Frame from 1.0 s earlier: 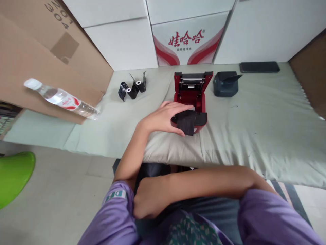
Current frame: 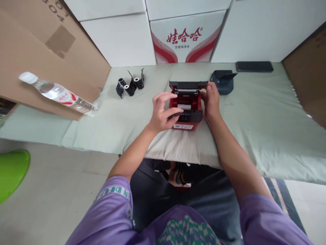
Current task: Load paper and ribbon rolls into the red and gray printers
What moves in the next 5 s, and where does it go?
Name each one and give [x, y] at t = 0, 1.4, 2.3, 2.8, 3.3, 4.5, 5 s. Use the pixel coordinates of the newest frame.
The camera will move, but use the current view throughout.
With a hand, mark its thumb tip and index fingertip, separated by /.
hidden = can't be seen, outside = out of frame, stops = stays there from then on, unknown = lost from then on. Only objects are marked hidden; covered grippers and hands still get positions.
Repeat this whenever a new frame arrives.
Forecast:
red printer with black lid: [186, 109] [185, 108] [185, 108] [185, 107] [185, 108] [184, 74] [184, 74]
left hand: [180, 114]/[179, 111] [174, 100]/[173, 86] [171, 97]/[174, 90] [169, 103]/[172, 87] [176, 110]/[177, 99] [159, 75]/[159, 76] [163, 76]/[163, 77]

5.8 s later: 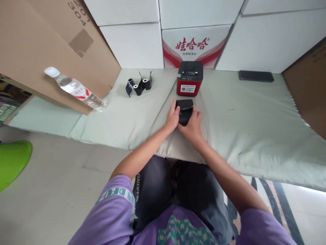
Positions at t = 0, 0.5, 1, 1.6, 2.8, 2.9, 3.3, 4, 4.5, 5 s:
left hand: [178, 107]/[177, 100] [173, 108]/[176, 105] [174, 109]/[178, 105] [174, 109]/[178, 105] [174, 108]/[176, 105] [174, 108]/[176, 103] [172, 105]/[176, 104] stops
right hand: [177, 122]/[192, 106] [191, 121]/[199, 105] [192, 119]/[195, 105] [191, 119]/[193, 104] [191, 117]/[195, 104] [192, 117]/[195, 105] [195, 116]/[192, 113] [190, 109]/[191, 98] [188, 106]/[185, 103] [185, 108]/[185, 103]

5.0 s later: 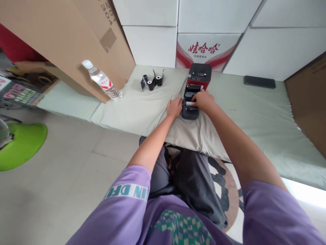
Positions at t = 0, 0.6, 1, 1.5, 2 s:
paper roll with long black tail: [191, 103] [197, 89] [183, 95] [157, 85] [168, 84]
left hand: [180, 100]/[183, 100] [181, 100]/[183, 102] [169, 93]/[176, 93] [161, 84]/[156, 86] [169, 87]/[167, 86]
right hand: [192, 105]/[191, 100] [193, 93]/[196, 88] [181, 99]/[184, 102] [166, 101]/[166, 102] [164, 100]/[164, 102]

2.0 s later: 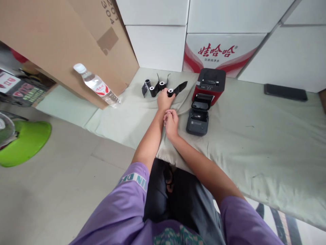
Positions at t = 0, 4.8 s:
left hand: [174, 95]/[171, 93] [212, 131]/[205, 112]
right hand: [167, 111]/[167, 113] [159, 111]/[160, 114]

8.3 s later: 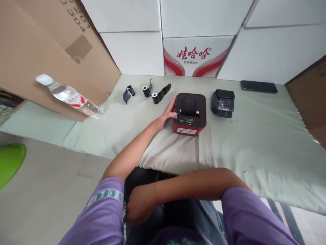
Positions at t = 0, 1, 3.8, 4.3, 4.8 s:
paper roll with long black tail: [156, 98] [156, 98] [150, 87] [190, 107] [189, 111]
left hand: [178, 114]/[179, 95] [178, 116]/[179, 95] [169, 94]/[163, 90] [184, 110]/[185, 108] [181, 108]/[185, 111]
right hand: [134, 224]/[141, 219] [133, 211]/[136, 204] unknown

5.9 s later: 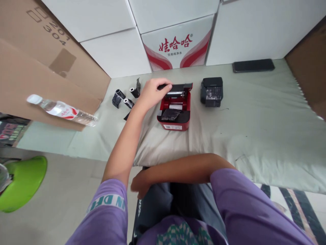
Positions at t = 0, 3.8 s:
red printer with black lid: [175, 109] [174, 79]
left hand: [172, 86]/[174, 87] [176, 88]/[166, 75]
right hand: [138, 198]/[140, 191] [200, 65]/[198, 60]

